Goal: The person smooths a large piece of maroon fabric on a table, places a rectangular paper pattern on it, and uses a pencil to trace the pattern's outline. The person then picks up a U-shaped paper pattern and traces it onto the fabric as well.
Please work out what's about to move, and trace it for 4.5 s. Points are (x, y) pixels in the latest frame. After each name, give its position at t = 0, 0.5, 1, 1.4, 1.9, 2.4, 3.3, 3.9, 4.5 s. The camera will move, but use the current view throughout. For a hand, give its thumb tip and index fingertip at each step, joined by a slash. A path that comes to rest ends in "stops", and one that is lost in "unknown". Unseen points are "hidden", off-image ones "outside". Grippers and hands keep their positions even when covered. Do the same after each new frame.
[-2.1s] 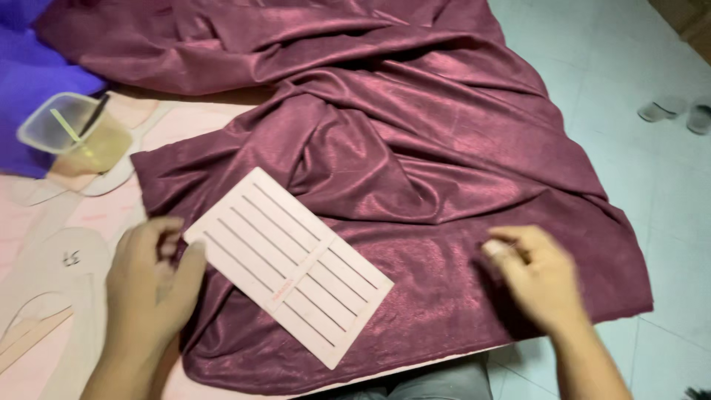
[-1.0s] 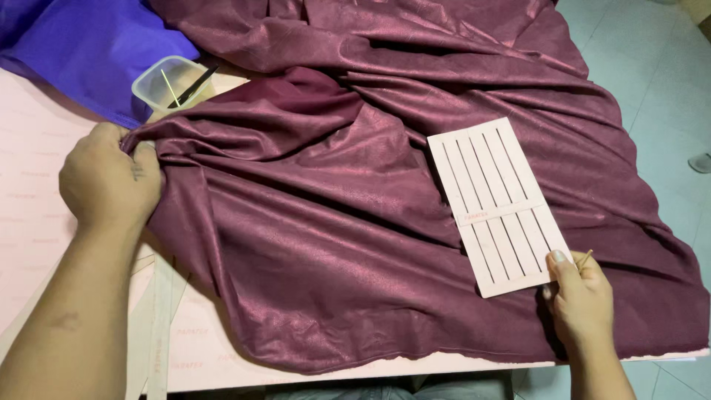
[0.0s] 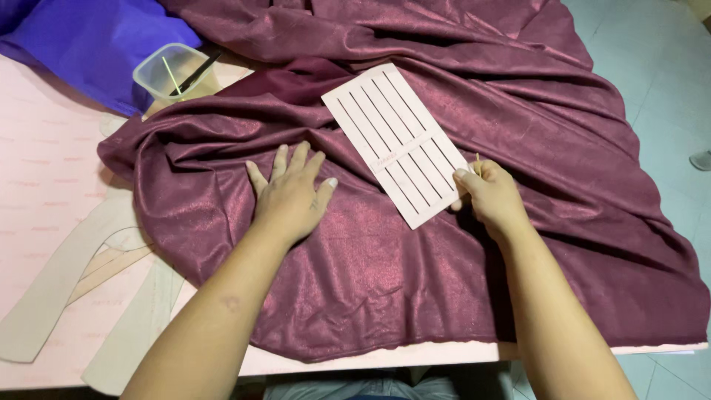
maroon fabric: (433, 144) (436, 146) (436, 126) (425, 123) (428, 115) (425, 114) (408, 110) (424, 109) (426, 115)
rectangular slotted paper pattern: (398, 146) (404, 137) (412, 137) (428, 135) (441, 204) (441, 204) (483, 267) (485, 267) (478, 283)
thin yellowish pencil: (478, 164) (491, 157) (498, 151) (518, 140) (539, 213) (539, 215) hidden hidden hidden
left hand: (332, 184)/(318, 154) (326, 185)/(318, 140) (315, 302)/(319, 253) (249, 286)/(230, 265) (153, 223)/(192, 199) (181, 252)/(170, 237) (205, 304)/(168, 280) (195, 242)/(183, 240) (331, 352)/(327, 292)
right hand: (458, 171)/(456, 181) (466, 161)/(463, 163) (472, 156)/(474, 158) (499, 145)/(497, 148) (519, 213)/(513, 212) (518, 215)/(513, 217) (539, 234)/(536, 236) (535, 236)/(534, 239) (557, 259)/(555, 260)

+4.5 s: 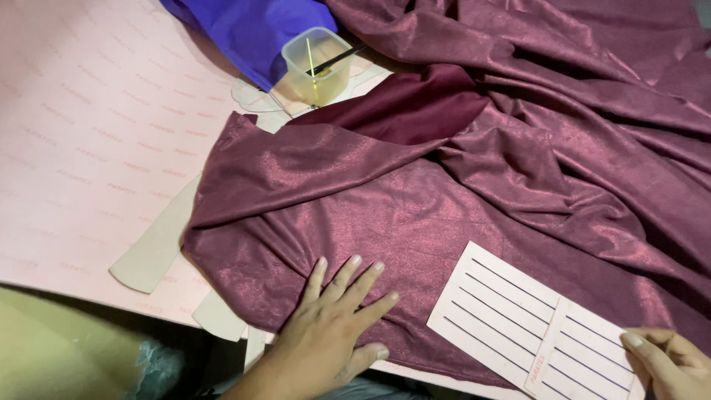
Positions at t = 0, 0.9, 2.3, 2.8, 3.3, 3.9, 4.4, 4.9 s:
maroon fabric: (522, 144) (508, 151) (476, 139) (493, 145) (506, 145) stops
rectangular slotted paper pattern: (535, 331) (503, 341) hidden (384, 312) (384, 312) (402, 345) (440, 349) (445, 341)
thin yellowish pencil: hidden (625, 331) hidden outside outside outside outside outside
left hand: (383, 360)/(391, 299) (298, 343)/(311, 316) unknown
right hand: (631, 330)/(627, 331) (609, 332)/(601, 324) outside outside outside outside outside/(533, 383) (539, 389)/(550, 377)

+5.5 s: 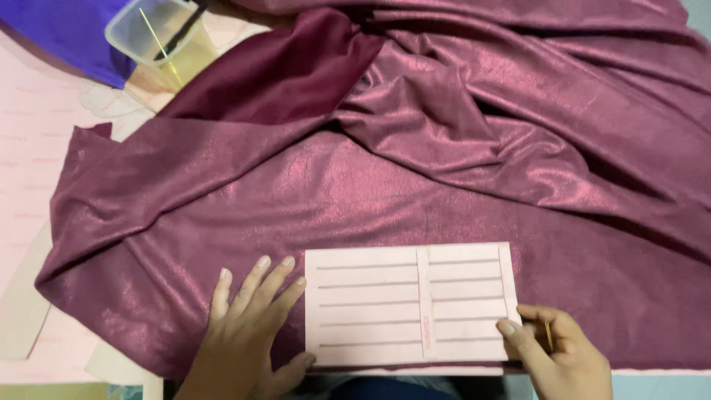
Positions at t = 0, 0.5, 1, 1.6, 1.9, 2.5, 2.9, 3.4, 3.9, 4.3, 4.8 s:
thin yellowish pencil: (548, 334) (537, 315) (537, 318) (535, 328) (539, 351) (543, 368) (584, 292) (578, 293) (587, 296) (590, 298) (595, 301)
left hand: (309, 360)/(300, 274) (313, 368)/(296, 270) (307, 358)/(310, 275) (313, 372)/(314, 291) (302, 371)/(297, 292) (251, 338)/(250, 281) (322, 336)/(320, 285) (427, 340)/(425, 271) (429, 346)/(428, 278) (444, 328)/(425, 256) (460, 279)/(426, 233)
right hand: (508, 325)/(523, 317) (498, 315)/(514, 299) (500, 320)/(519, 308) (497, 328)/(518, 310) (520, 347)/(523, 328) (535, 368)/(535, 356) (572, 284)/(581, 276) (568, 282)/(578, 278) (573, 285)/(583, 281) (578, 285)/(585, 281) (582, 285)/(589, 283)

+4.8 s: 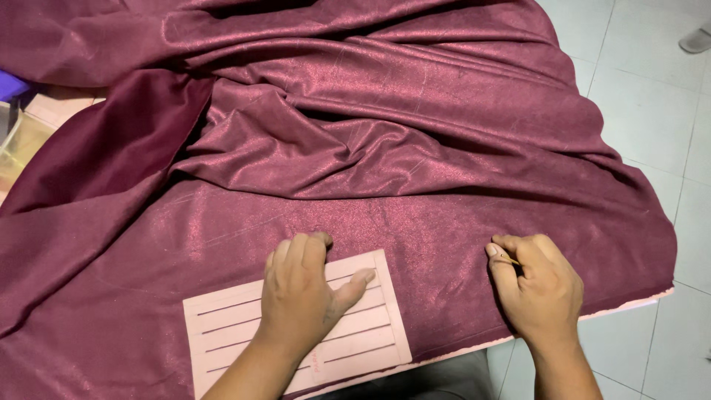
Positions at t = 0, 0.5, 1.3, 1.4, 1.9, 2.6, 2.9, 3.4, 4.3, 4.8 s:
maroon fabric: (278, 117) (278, 117) (278, 117) (278, 117) (275, 130) (257, 148) (274, 137) (302, 115) (287, 117) (290, 119)
rectangular slotted paper pattern: (295, 329) (224, 386) (240, 380) (245, 374) (253, 337) (262, 342) (262, 342) (261, 342) (242, 346) (237, 327)
thin yellowish pencil: (507, 260) (511, 254) (480, 243) (488, 248) (487, 318) (507, 339) (495, 339) (482, 229) (503, 234) (507, 249)
left hand: (370, 275)/(329, 240) (274, 293)/(253, 292) (303, 386)/(279, 313) outside/(285, 335) outside/(230, 356) (245, 399)/(243, 356) outside/(243, 358) (83, 341)/(6, 337) (167, 365)/(135, 345) (194, 396)/(194, 363)
right hand: (492, 247)/(499, 244) (499, 242)/(505, 240) (466, 233)/(475, 215) (474, 239)/(482, 219) (471, 324)/(475, 314) (486, 325)/(497, 322) (475, 330)/(485, 324) (464, 233)/(468, 208) (492, 225)/(500, 214) (495, 240)/(503, 232)

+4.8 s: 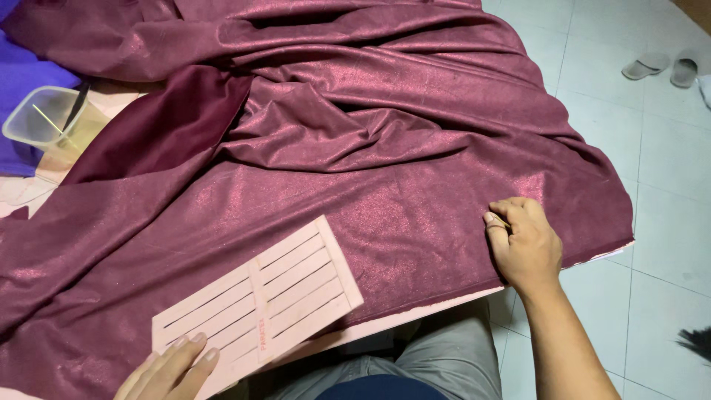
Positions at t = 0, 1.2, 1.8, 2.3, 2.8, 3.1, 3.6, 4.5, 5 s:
maroon fabric: (306, 111) (306, 111) (306, 111) (319, 114) (328, 80) (319, 77) (319, 78) (320, 67) (312, 67)
rectangular slotted paper pattern: (256, 310) (308, 294) (288, 319) (314, 275) stops
thin yellowish pencil: (499, 222) (482, 250) (615, 284) (530, 153) (500, 123) (457, 78) (405, 59) (370, 122) (354, 189)
left hand: (213, 380)/(212, 347) (392, 301)/(363, 246) (373, 320)/(357, 274) (393, 297)/(367, 271) (509, 261)/(462, 274) (522, 242)/(501, 272) (505, 237)/(494, 251) (450, 196)/(412, 202) (462, 192)/(423, 199)
right hand: (488, 216)/(494, 208) (472, 248)/(476, 231) (615, 289)/(606, 276) (528, 161)/(521, 142) (493, 132)/(499, 127) (454, 94)/(440, 77) (408, 73)/(404, 60) (364, 127)/(339, 126) (357, 189)/(335, 199)

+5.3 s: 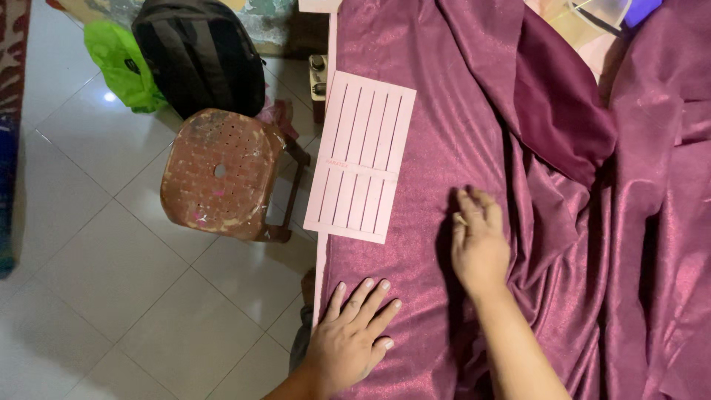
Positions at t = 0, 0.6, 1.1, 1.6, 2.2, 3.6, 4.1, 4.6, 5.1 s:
maroon fabric: (567, 233) (566, 227) (566, 227) (566, 217) (567, 219) (569, 221) (563, 220) stops
rectangular slotted paper pattern: (360, 158) (361, 158) (376, 215) (378, 222) (401, 175) (404, 122) (394, 130) (363, 144) (363, 144)
thin yellowish pencil: (460, 220) (429, 224) (445, 208) (510, 137) (456, 214) (462, 159) (456, 162) (481, 186) (494, 192)
left hand: (391, 341)/(397, 301) (323, 232)/(305, 213) (345, 288)/(339, 281) (350, 304)/(337, 267) (356, 302)/(324, 252) (436, 305)/(444, 266) (388, 278)/(387, 243) (389, 279)/(389, 243) (380, 255)/(365, 220)
right hand: (458, 217)/(460, 194) (409, 220)/(411, 211) (436, 208)/(444, 195) (493, 138)/(506, 132) (438, 213)/(434, 214) (429, 163)/(432, 166) (425, 166)/(425, 170) (472, 190)/(484, 172) (487, 192)/(498, 176)

